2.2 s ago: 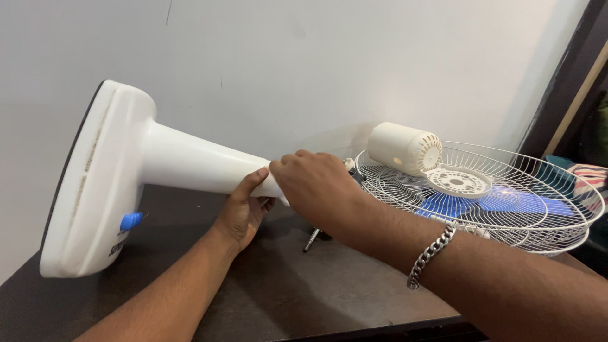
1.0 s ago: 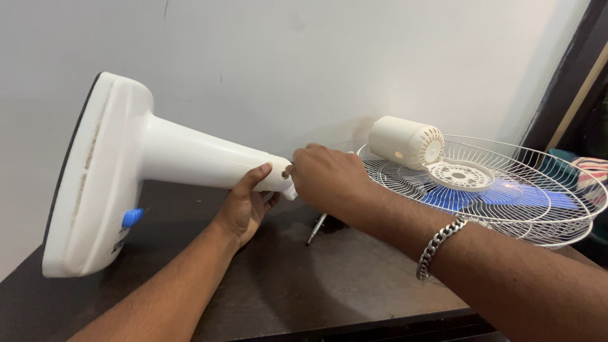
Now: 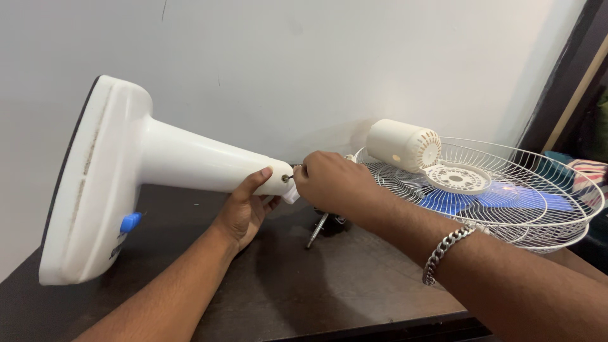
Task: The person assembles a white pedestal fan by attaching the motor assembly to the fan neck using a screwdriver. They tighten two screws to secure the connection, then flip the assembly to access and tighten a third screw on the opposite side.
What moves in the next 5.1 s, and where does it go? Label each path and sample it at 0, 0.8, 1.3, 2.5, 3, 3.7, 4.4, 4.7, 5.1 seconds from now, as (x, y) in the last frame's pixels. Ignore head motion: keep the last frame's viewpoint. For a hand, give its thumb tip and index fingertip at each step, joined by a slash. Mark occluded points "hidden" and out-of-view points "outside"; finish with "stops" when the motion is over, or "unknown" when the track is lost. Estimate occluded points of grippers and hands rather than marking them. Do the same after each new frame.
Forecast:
white fan stand with motor: (165, 155) (169, 155) (164, 153) (144, 131) (154, 144) (163, 141) (164, 149) stops
small dark hex key: (292, 174) hidden hidden (276, 169) (276, 167) (277, 167) (285, 173) stops
left hand: (268, 173)/(277, 168) (266, 169)/(274, 165) (262, 167)/(267, 165) (246, 196)/(254, 152) (248, 205)/(257, 161) (282, 186)/(276, 163) (277, 185)/(284, 174) (280, 189)/(281, 179) (248, 227)/(279, 170)
right hand: (298, 170)/(312, 185) (297, 187)/(293, 176) (296, 179)/(283, 174) (284, 173)/(279, 172) (287, 169)/(281, 163) (288, 174)/(275, 161) (294, 173)/(286, 167) (288, 175)/(283, 167) (283, 185)/(277, 181)

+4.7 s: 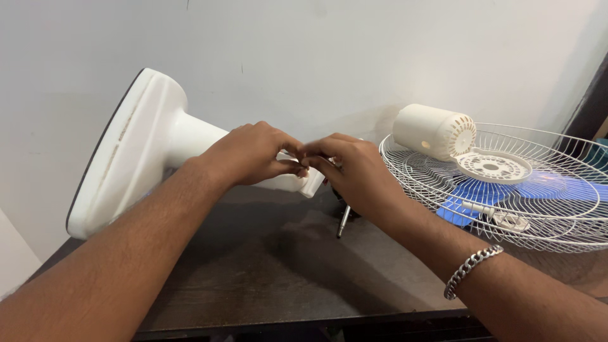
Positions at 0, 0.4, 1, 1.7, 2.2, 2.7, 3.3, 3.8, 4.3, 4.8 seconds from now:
white fan stand with motor: (187, 137) (187, 138) (193, 138) (194, 139) (196, 140) (197, 142) (197, 144) (204, 147) (204, 146) (202, 136)
small dark hex key: (303, 160) (305, 162) (309, 165) (314, 166) (314, 167) (314, 163) (312, 161) (311, 161) (317, 168) (314, 161)
left hand: (302, 176)/(303, 166) (270, 213)/(301, 158) (276, 200)/(300, 160) (277, 200)/(299, 166) (282, 192)/(301, 162) (284, 194)/(301, 164) (283, 194)/(299, 158) (272, 172)/(252, 186) (270, 140)/(276, 161) (271, 154)/(289, 156)
right hand: (310, 162)/(305, 153) (306, 172)/(299, 168) (318, 162)/(302, 162) (327, 152)/(324, 153) (327, 171)/(324, 180) (329, 171)/(335, 173) (318, 171)/(322, 166) (330, 173)/(324, 175) (321, 179)/(323, 176) (325, 160)/(320, 154)

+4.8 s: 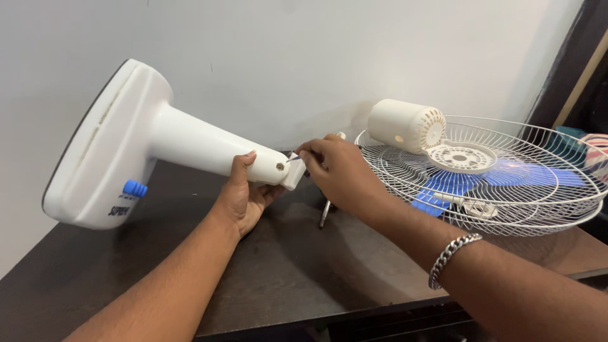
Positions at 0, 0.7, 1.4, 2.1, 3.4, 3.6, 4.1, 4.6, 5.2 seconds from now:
left hand: (251, 153)/(269, 155) (257, 155)/(269, 154) (264, 158)/(275, 153) (268, 156)/(279, 154) (265, 155)/(278, 154) (265, 155)/(278, 154) (269, 155)/(277, 153) (263, 153)/(275, 153) (262, 155)/(278, 153)
right hand: (304, 157)/(300, 152) (311, 163)/(305, 164) (305, 167)/(301, 183) (301, 154)/(315, 159) (309, 165)/(306, 161) (301, 158)/(323, 167) (301, 166)/(302, 160) (303, 162)/(295, 157) (300, 156)/(317, 171)

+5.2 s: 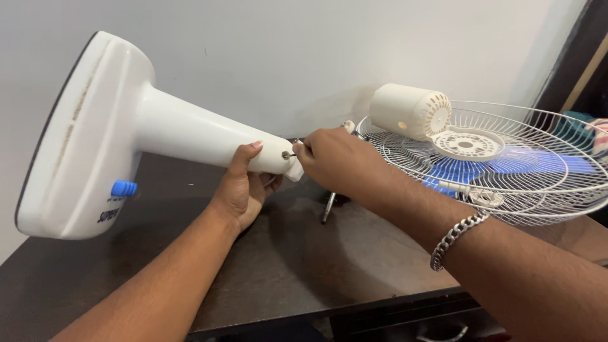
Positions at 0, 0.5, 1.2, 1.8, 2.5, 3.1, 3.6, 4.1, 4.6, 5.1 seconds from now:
small dark hex key: (294, 152) (288, 148) (297, 144) (305, 141) (293, 150) (291, 146) (291, 147) stops
right hand: (297, 146)/(314, 162) (293, 151)/(302, 147) (279, 145)/(287, 134) (293, 151)/(289, 147) (303, 153)/(314, 155) (293, 150)/(313, 156) (295, 152)/(320, 160) (300, 154)/(312, 154) (299, 142)/(311, 148) (297, 151)/(319, 167)

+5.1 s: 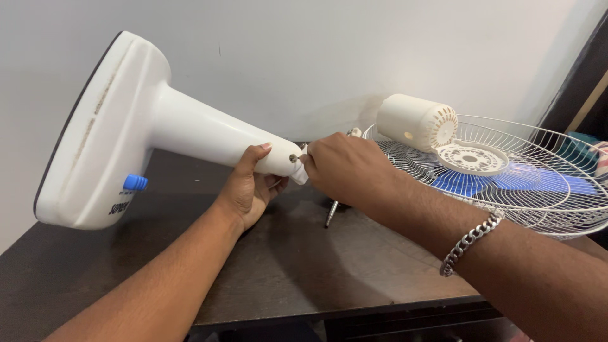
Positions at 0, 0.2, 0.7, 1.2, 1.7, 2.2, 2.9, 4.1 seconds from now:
white fan stand with motor: (178, 123) (178, 122) (178, 122) (179, 120) (179, 118) (180, 113) (179, 112) (168, 113)
small dark hex key: (299, 157) (300, 154) (297, 156) (303, 150) (303, 150) (329, 149) (305, 150) (302, 149)
left hand: (266, 147)/(280, 147) (267, 147)/(281, 146) (267, 146)/(280, 146) (269, 148)/(282, 146) (259, 140)/(285, 145) (256, 149)/(285, 142) (280, 152)/(286, 143) (275, 145)/(273, 136)
right hand: (303, 157)/(323, 174) (306, 150)/(322, 168) (302, 152)/(311, 158) (309, 149)/(319, 157) (313, 156)/(319, 168) (315, 161)/(307, 172) (313, 150)/(315, 165) (301, 153)/(301, 170)

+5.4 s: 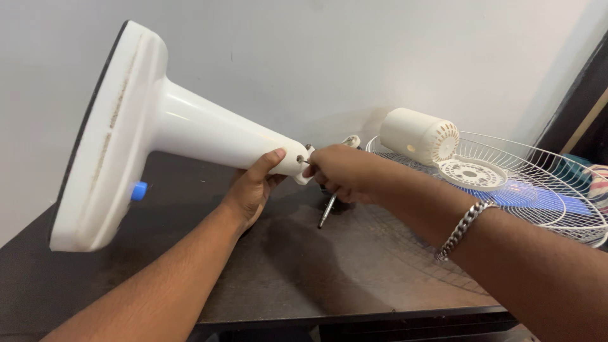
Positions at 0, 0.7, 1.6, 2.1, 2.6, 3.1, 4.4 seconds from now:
white fan stand with motor: (177, 122) (177, 122) (177, 123) (176, 124) (205, 64) (248, 86) (290, 141)
small dark hex key: (307, 161) (307, 150) (308, 160) (304, 158) hidden hidden (402, 129)
left hand: (281, 152)/(286, 144) (282, 153)/(286, 144) (282, 154)/(284, 143) (282, 155)/(283, 145) (289, 138)/(281, 131) (245, 128)/(217, 96) (170, 165)/(193, 176)
right hand: (319, 165)/(311, 178) (315, 158)/(319, 174) (315, 164)/(310, 176) (327, 165)/(309, 155) (373, 94)/(363, 136) (453, 45)/(418, 66) (357, 164)/(379, 153)

